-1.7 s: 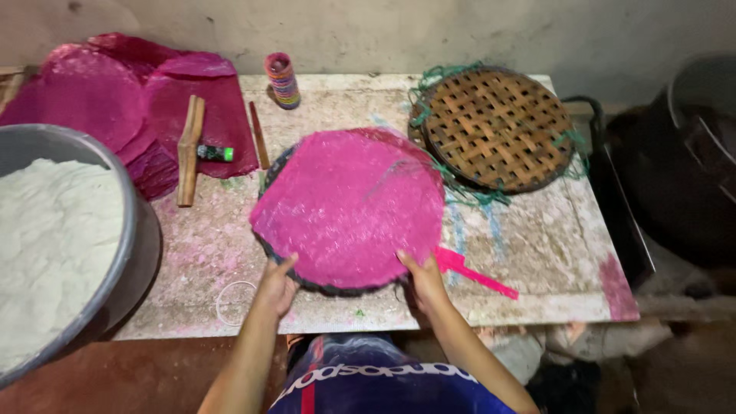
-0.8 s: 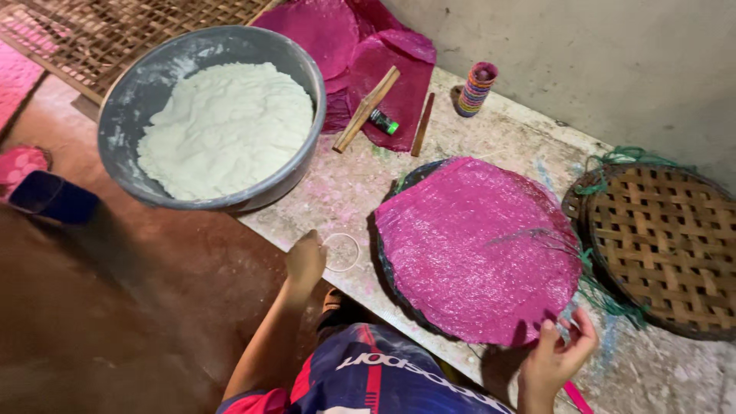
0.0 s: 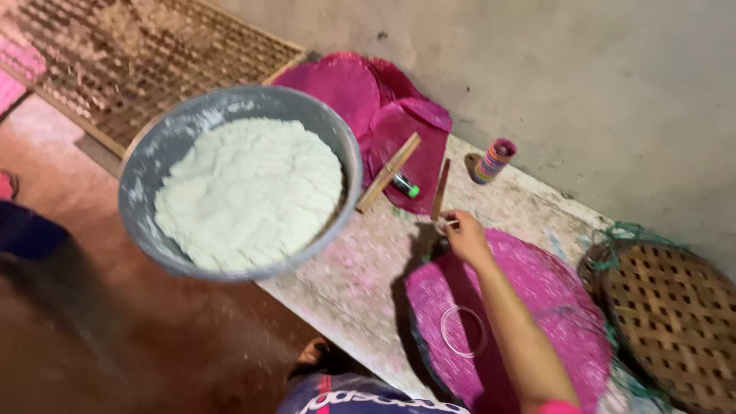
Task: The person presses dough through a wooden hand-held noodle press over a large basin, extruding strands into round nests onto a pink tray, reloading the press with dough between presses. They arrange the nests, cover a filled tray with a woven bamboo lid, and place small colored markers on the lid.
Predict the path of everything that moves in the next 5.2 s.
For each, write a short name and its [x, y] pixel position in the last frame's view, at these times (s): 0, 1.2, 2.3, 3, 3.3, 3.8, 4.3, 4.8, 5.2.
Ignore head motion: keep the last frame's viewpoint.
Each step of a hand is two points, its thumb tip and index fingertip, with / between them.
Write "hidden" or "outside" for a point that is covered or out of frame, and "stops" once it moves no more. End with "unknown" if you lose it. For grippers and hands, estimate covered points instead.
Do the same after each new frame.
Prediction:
wooden noodle press: [390, 173] [374, 232] [170, 202] [139, 117] [137, 109] [144, 107] [181, 131] [212, 141] [224, 148]
flat bamboo spatula: [440, 189] [413, 219] [244, 189] [239, 192] [228, 142] [203, 188] [224, 154] [214, 145] [184, 140]
thin white stick: [447, 223] hidden hidden [455, 202] stops
left hand: [320, 364]/[317, 357] [328, 291]/[317, 223] [174, 228]/[226, 240] [173, 153]/[167, 146] [171, 137]/[162, 134] [175, 132]/[170, 129] [210, 169]/[217, 132] [240, 175]/[245, 157] [246, 184]/[251, 147]
right hand: [441, 221]/[443, 211] [417, 274]/[405, 251] [273, 136]/[269, 151] [270, 217]/[280, 197] [263, 170]/[260, 158] [222, 198]/[214, 200] [255, 169]/[257, 178] [264, 180]/[263, 172] [233, 169]/[229, 155]

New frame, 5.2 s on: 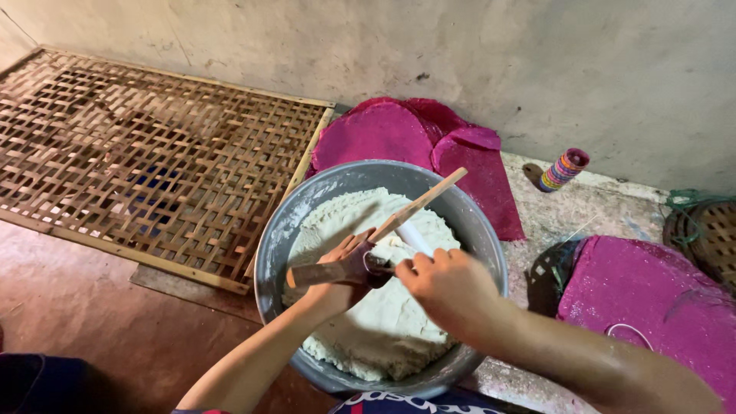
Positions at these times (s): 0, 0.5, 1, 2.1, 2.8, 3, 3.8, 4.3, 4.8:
wooden noodle press: [370, 251] [352, 241] [358, 259] [338, 224] [359, 264] [335, 245] [357, 250] [331, 224] [310, 207]
flat bamboo spatula: [386, 269] [423, 250] [386, 273] [395, 248] [377, 271] [397, 257] [371, 269] [366, 250] [375, 327]
left hand: [382, 274]/[374, 236] [369, 268]/[360, 227] [373, 283]/[367, 251] [353, 253]/[335, 213] [376, 288]/[370, 246] [355, 269]/[345, 231] [374, 275]/[368, 240] [342, 241]/[323, 201] [332, 228]/[323, 203]
right hand: [425, 278]/[410, 264] [468, 274]/[449, 255] [412, 286]/[406, 280] [408, 272]/[396, 245] [406, 289]/[395, 281] [452, 271]/[438, 256] [409, 282]/[396, 267] [389, 275]/[378, 244] [425, 262]/[423, 257]

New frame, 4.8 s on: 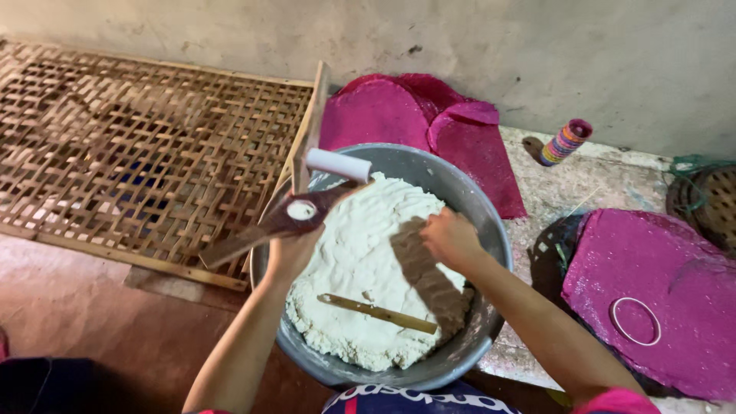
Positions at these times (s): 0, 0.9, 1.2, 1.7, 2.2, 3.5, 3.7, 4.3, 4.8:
white plastic ring: [636, 321] [636, 321] [636, 321] [636, 321] [636, 321] [515, 231] [505, 236] stops
wooden noodle press: [302, 195] [309, 211] [289, 207] [578, 320] [730, 354] outside [699, 304] [687, 308] [666, 291]
left hand: [326, 216]/[316, 190] [327, 233]/[319, 212] [312, 231]/[305, 226] [543, 356]/[545, 318] [731, 376]/[732, 349] [504, 231]/[495, 229] [575, 223]/[563, 222] [601, 248]/[614, 233] [574, 225]/[590, 223]
right hand: [425, 245]/[423, 240] outside [424, 262]/[420, 250] [729, 294]/[621, 245] outside outside/[727, 344] outside/[685, 350] outside/[707, 377] [713, 319]/[704, 363]

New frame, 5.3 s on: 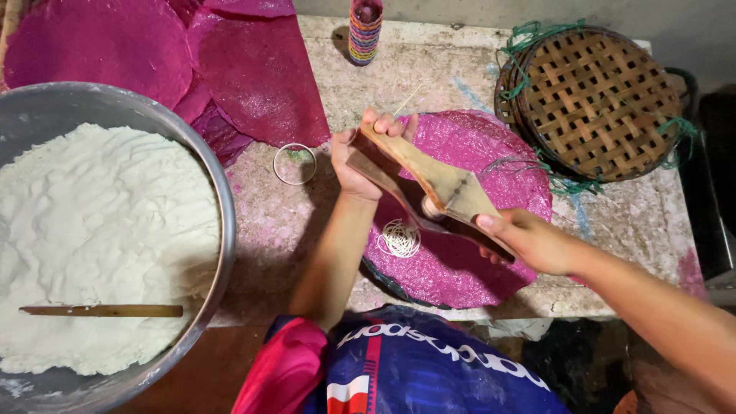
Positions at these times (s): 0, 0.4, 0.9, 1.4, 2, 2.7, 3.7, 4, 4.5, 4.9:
wooden noodle press: [443, 195] [443, 195] [435, 213] [415, 172] [424, 161] [439, 140] [441, 129] [431, 125] [445, 110] [473, 96]
left hand: [347, 130]/[367, 123] [378, 181]/[401, 199] [316, 159]/[379, 124] [322, 104]/[347, 111] [328, 98]/[358, 100] [379, 153]/[386, 145] [355, 66]/[375, 78] [347, 60]/[370, 71] [404, 79]/[428, 95] [412, 102]/[415, 90]
right hand: [487, 218]/[488, 256] [484, 220]/[479, 242] [488, 226]/[460, 259] [457, 183]/[462, 221] [469, 174]/[479, 210] [473, 162]/[472, 188] [476, 137]/[484, 166] [468, 136]/[475, 167] [484, 127]/[482, 142] [503, 129]/[499, 151]

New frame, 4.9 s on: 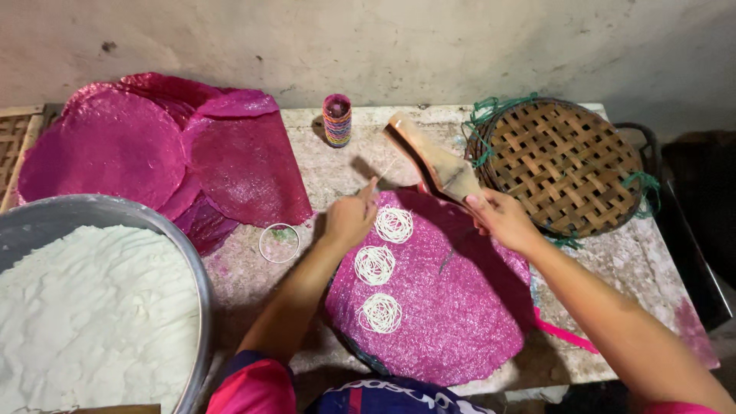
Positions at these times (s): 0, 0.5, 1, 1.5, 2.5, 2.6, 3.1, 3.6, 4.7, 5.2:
wooden noodle press: [439, 170] [451, 195] [449, 186] [458, 183] [438, 178] [430, 179] outside [294, 369] [255, 313] [209, 336]
left hand: [382, 180]/[387, 168] [380, 135]/[401, 151] [382, 134]/[401, 151] [397, 138]/[420, 144] [398, 200]/[397, 173] [395, 206]/[386, 175] outside/[415, 404] [226, 405]/[260, 374] [276, 359]/[289, 340] [245, 362]/[245, 344]
right hand: [469, 198]/[471, 217] [491, 207]/[499, 233] [488, 202]/[490, 215] [498, 201]/[507, 217] [472, 205]/[479, 204] [465, 210]/[469, 203] outside/[451, 344] [438, 283]/[439, 278] [415, 210]/[400, 198] [368, 316]/[346, 308]

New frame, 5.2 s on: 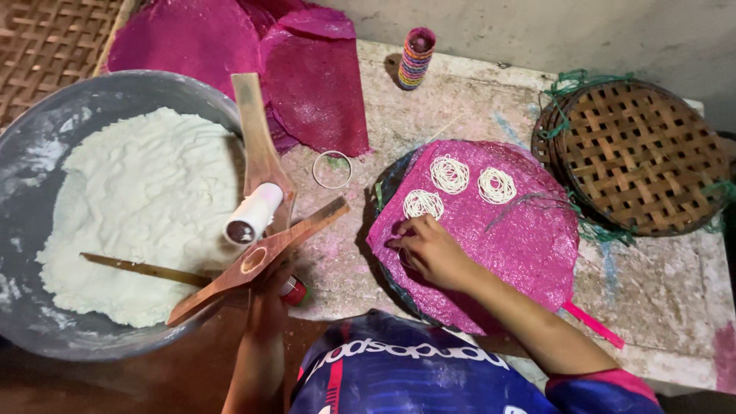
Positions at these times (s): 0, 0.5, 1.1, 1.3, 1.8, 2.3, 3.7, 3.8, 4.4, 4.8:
wooden noodle press: [260, 236] [172, 290] outside outside outside outside [133, 203] [132, 210] [58, 175] [120, 205]
flat bamboo spatula: [147, 270] [147, 270] [113, 276] [104, 260] [85, 156] [84, 226] [8, 263] outside [21, 200] outside
left hand: [287, 268]/[289, 252] [229, 315]/[224, 285] [15, 296]/outside outside [45, 148]/[13, 125] [16, 136]/outside [157, 231]/[154, 197] [146, 229]/[148, 197] [100, 201]/[83, 162] [137, 225]/[129, 187]
right hand: [407, 255]/[389, 243] [377, 209]/[368, 200] [201, 276]/[199, 258] [177, 273]/[182, 255] [156, 168]/[150, 155] [129, 226]/[123, 222] [158, 231]/[148, 220] [150, 239]/[141, 228] [200, 204]/[184, 193] [138, 222]/[124, 214]

